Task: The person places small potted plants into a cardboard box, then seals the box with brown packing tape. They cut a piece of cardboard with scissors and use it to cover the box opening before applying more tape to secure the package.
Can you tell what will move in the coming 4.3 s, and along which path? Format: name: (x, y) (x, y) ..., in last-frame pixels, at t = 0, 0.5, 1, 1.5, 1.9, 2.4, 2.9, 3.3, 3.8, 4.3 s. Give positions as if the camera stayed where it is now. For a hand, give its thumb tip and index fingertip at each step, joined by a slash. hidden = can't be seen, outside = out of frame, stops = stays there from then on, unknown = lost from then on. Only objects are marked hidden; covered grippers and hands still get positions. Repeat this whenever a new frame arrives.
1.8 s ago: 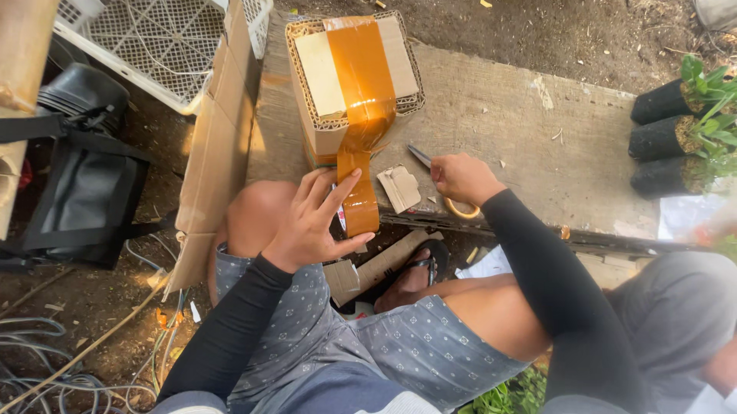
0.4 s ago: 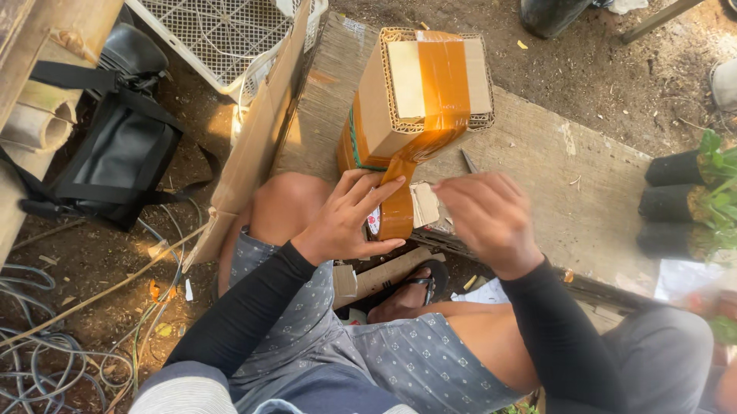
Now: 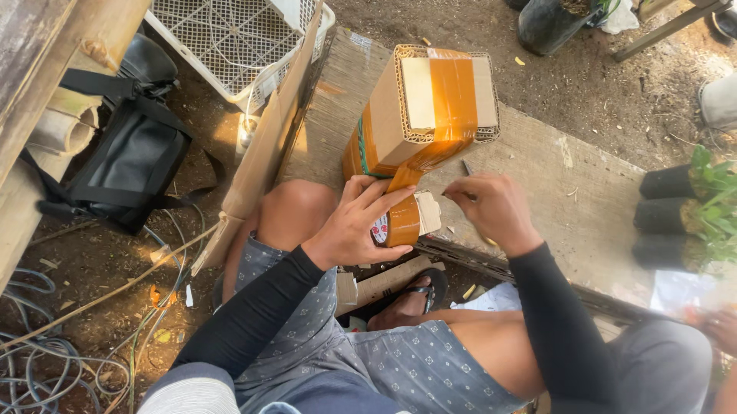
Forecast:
tall taped cardboard box: (420, 115) (420, 117) (412, 131) (415, 127) (415, 127) (411, 132) (436, 137) stops
roll of brown packing tape: (397, 222) (390, 224) (389, 271) (378, 290) (379, 284) (368, 299) (442, 176) (433, 193) (449, 197) (461, 168)
left hand: (407, 249)/(410, 188) (399, 249)/(404, 191) (389, 299)/(411, 247) (374, 308)/(412, 254) (379, 301)/(415, 245) (359, 312)/(414, 236) (461, 213)/(433, 20) (474, 112)/(478, 113) outside outside
right hand: (443, 198)/(446, 184) (394, 180)/(401, 152) (387, 181)/(396, 153) (408, 195)/(478, 117) (488, 70)/outside (437, 80)/(426, 43) (412, 226)/(451, 172) (431, 207)/(441, 200) (470, 206)/(447, 178) (471, 202)/(455, 159)

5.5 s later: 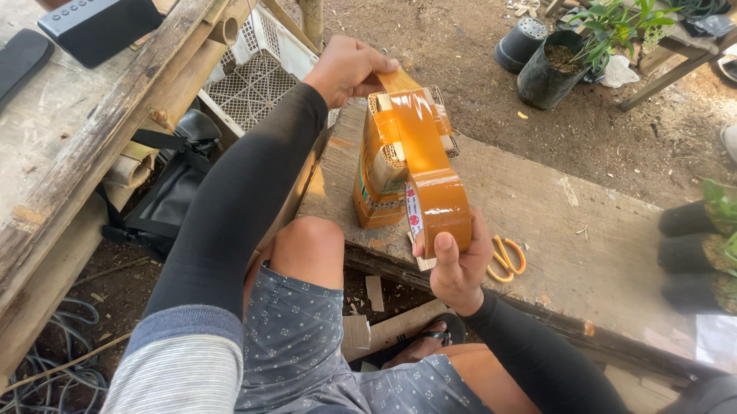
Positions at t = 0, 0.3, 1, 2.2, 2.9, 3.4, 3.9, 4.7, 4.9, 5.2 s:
tall taped cardboard box: (394, 159) (397, 153) (409, 158) (429, 146) (385, 138) (389, 141) (395, 148) stops
roll of brown packing tape: (439, 215) (436, 215) (441, 212) (418, 205) (404, 228) (403, 233) (402, 240) (417, 254) stops
left hand: (394, 61)/(392, 64) (387, 96)/(392, 101) (352, 82)/(400, 106) (393, 181)/(431, 143) (365, 203)/(404, 171) (377, 220)/(407, 183) (408, 273)/(406, 225) (427, 282)/(412, 217) stops
right hand: (447, 237)/(439, 212) (441, 237)/(435, 221) (456, 206)/(438, 196) (429, 183)/(414, 197) (414, 234)/(414, 238) (399, 247)/(402, 233) (416, 269)/(401, 230) (455, 245)/(461, 235) (448, 243)/(451, 235) (449, 244)/(453, 230)

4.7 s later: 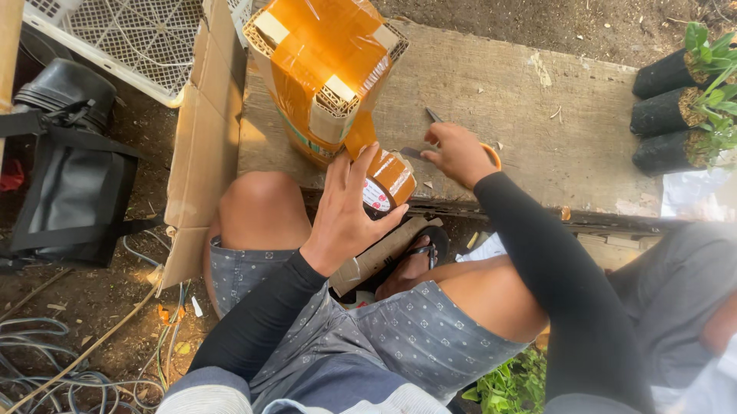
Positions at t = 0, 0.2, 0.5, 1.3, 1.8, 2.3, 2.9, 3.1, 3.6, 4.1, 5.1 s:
tall taped cardboard box: (322, 71) (322, 71) (322, 71) (322, 71) (322, 71) (338, 62) (350, 68) (355, 67) (305, 95) (368, 114) (365, 82)
roll of brown packing tape: (386, 184) (384, 181) (387, 183) (391, 183) (386, 184) (388, 220) (383, 224) (383, 226) (383, 225) (385, 234) (399, 260)
small grey cutter blade: (411, 152) (409, 153) (411, 152) (374, 132) (408, 123) stops
left hand: (403, 210)/(371, 145) (402, 207)/(370, 143) (406, 209)/(373, 144) (410, 208)/(380, 145) (402, 207)/(373, 146) (400, 233)/(383, 182) (397, 236)/(386, 187) (398, 236)/(385, 186) (400, 238)/(389, 188) (399, 247)/(394, 198) (403, 274)/(415, 227)
right hand: (425, 157)/(430, 144) (418, 156)/(420, 146) (419, 157)/(421, 141) (400, 140)/(389, 134) (407, 134)/(423, 46) (368, 152)/(345, 72) (371, 130)/(363, 90) (414, 86)/(418, 25) (279, 130)/outside (410, 168)/(428, 35) (373, 102)/(322, 52)

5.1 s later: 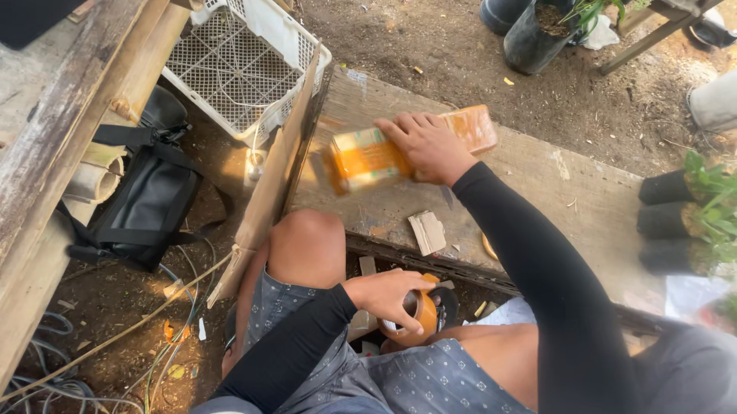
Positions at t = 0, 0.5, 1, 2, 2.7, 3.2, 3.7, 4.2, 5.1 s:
tall taped cardboard box: (409, 149) (409, 128) (408, 110) (422, 132) stops
roll of brown packing tape: (411, 317) (410, 344) (404, 344) (412, 155) (405, 188) (401, 188) (393, 189) (392, 192) (400, 209)
left hand: (415, 332)/(430, 287) (417, 347)/(438, 317) (414, 348)/(436, 327) (392, 147)/(361, 99) (340, 115)/(320, 112) (352, 139)/(332, 131) (363, 154)/(351, 118) (366, 208)/(355, 128) (365, 190)/(354, 131)
right hand: (412, 167)/(378, 119) (402, 142)/(373, 106) (397, 126)/(372, 73) (404, 197)/(420, 143) (410, 171)/(397, 174) (404, 172)/(394, 173) (397, 177)/(384, 171) (398, 176)/(385, 182) (401, 195)/(392, 202)

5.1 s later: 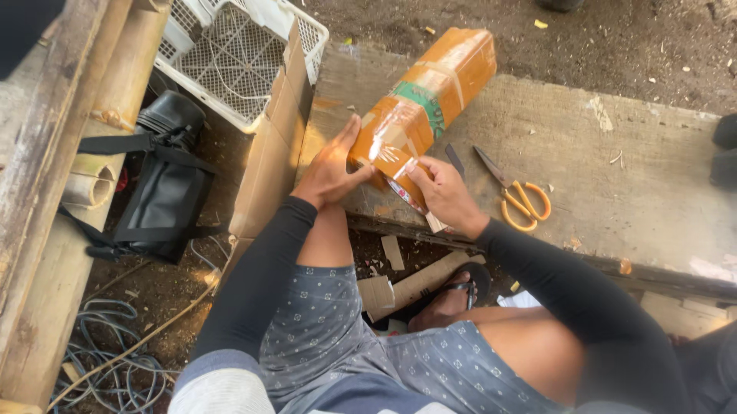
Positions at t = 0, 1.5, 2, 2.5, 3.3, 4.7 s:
tall taped cardboard box: (424, 101) (407, 91) (412, 89) (427, 107) (416, 101) (390, 93)
roll of brown packing tape: (412, 184) (408, 182) (397, 182) (387, 161) (414, 188) (344, 137)
left hand: (375, 168)/(357, 108) (375, 173)/(351, 106) (375, 168)/(371, 119) (355, 152)/(370, 123) (384, 186)/(354, 113) (324, 142)/(327, 142)
right hand: (411, 169)/(404, 178) (408, 167)/(406, 177) (409, 175)/(403, 183) (402, 158)/(386, 151) (412, 174)/(414, 182) (350, 125)/(350, 134)

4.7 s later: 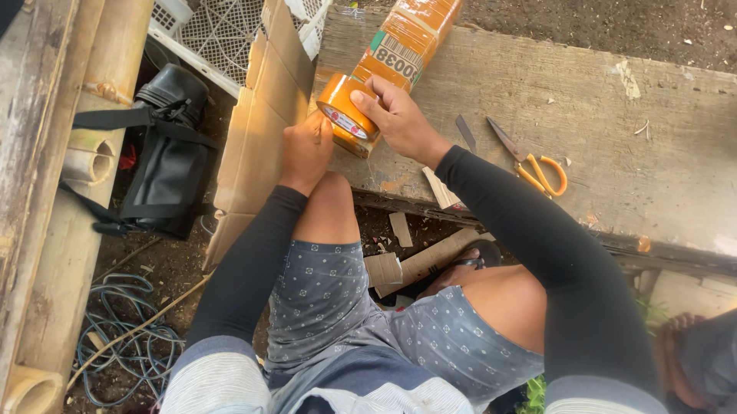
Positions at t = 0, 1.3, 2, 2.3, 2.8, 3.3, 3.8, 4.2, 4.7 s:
tall taped cardboard box: (397, 60) (401, 58) (386, 50) (385, 62) stops
roll of brown packing tape: (350, 108) (423, 165) (407, 167) (408, 169) (416, 171) stops
small grey cutter blade: (465, 132) (465, 132) (465, 132) (465, 132) (469, 125) (417, 115) (438, 113) hidden hidden
left hand: (329, 115)/(333, 114) (385, 148)/(369, 90) (377, 148)/(372, 96) (415, 162)/(369, 129) (428, 164)/(368, 119) (432, 165)/(368, 120) (436, 163)/(366, 120) (428, 167)/(363, 122) (436, 169)/(365, 123)
right hand: (355, 95)/(356, 106) (423, 147)/(422, 159) (410, 151)/(407, 157) (418, 153)/(414, 165) (473, 132)/(482, 118) (418, 131)/(431, 119) (441, 112)/(442, 111) (395, 130)/(397, 116) (420, 123)/(408, 121)

